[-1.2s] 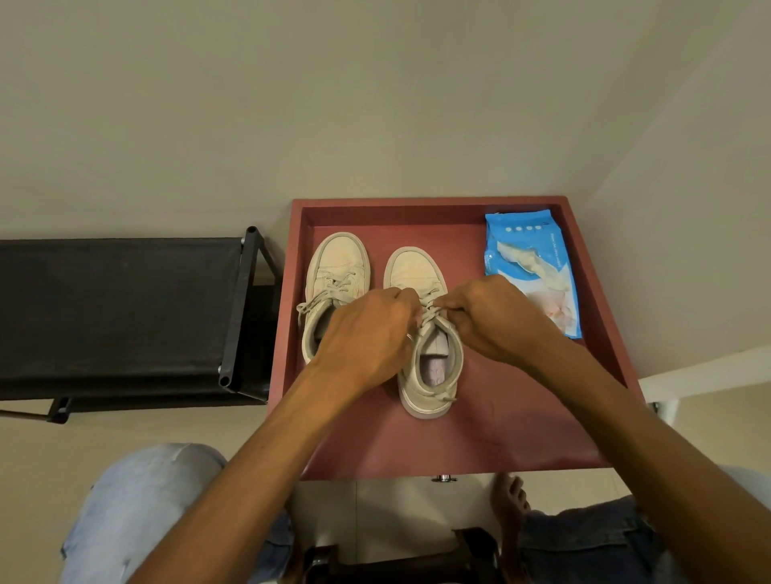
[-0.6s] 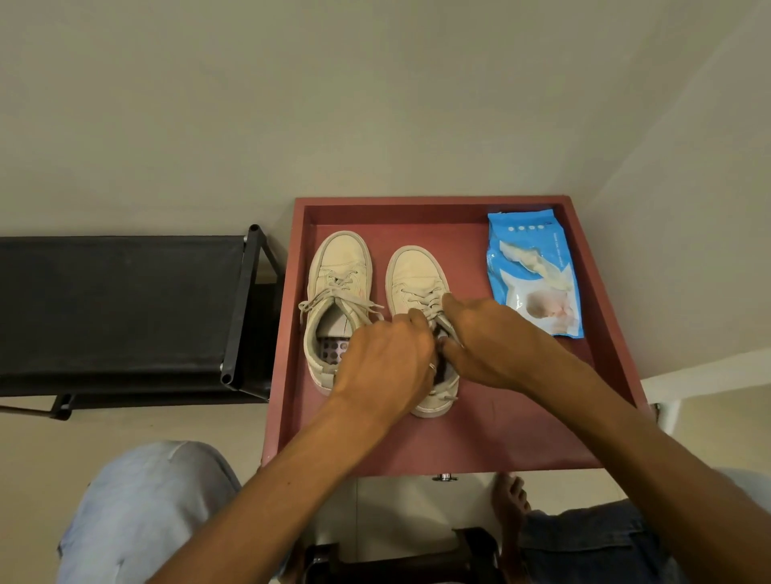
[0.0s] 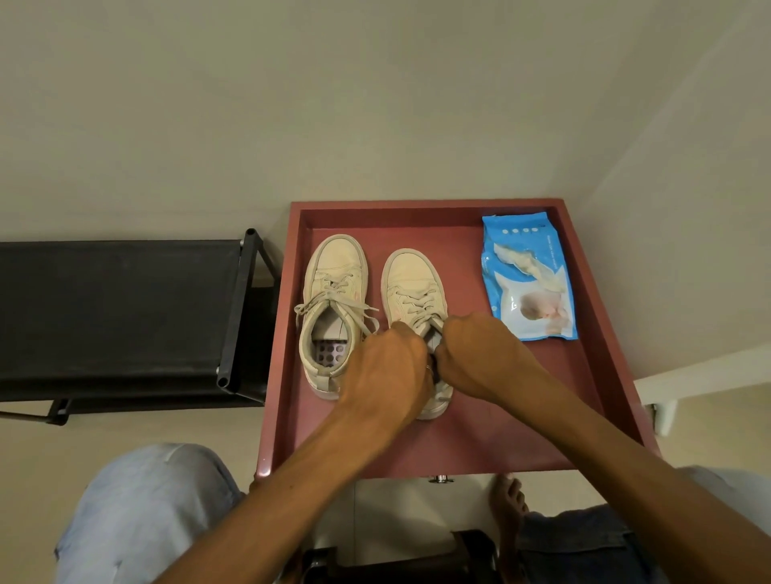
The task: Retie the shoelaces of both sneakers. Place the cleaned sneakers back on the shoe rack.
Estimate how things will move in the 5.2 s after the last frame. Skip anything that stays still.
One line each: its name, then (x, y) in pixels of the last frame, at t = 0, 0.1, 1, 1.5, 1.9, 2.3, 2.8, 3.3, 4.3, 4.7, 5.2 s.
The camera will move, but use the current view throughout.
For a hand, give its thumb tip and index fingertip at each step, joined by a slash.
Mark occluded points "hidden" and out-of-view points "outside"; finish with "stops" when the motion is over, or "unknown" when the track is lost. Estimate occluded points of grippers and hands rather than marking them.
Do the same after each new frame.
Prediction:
cream lace-up sneaker (left foot): (333, 312) (333, 312) (333, 313) (335, 314) (340, 312) (319, 354) (301, 367) (207, 399) outside (56, 424) (98, 387)
cream lace-up sneaker (right foot): (419, 325) (418, 322) (411, 317) (413, 318) (416, 318) (406, 367) (389, 399) (294, 415) (53, 520) (113, 415) (128, 376)
left hand: (419, 352)/(401, 334) (413, 345)/(398, 329) (362, 348)/(339, 337) (343, 376)/(340, 365) (354, 387)/(359, 384) (350, 505)/(359, 487) (321, 523)/(335, 499) (242, 561)/(254, 539) outside (51, 483)/(60, 476) (86, 396)/(90, 382)
right hand: (438, 335)/(447, 338) (437, 329)/(445, 333) (406, 369)/(436, 349) (416, 383)/(409, 364) (409, 398)/(404, 387) (414, 483)/(398, 462) (398, 518)/(390, 503) (308, 537)/(300, 519) outside (90, 482)/(94, 472) (114, 405)/(124, 396)

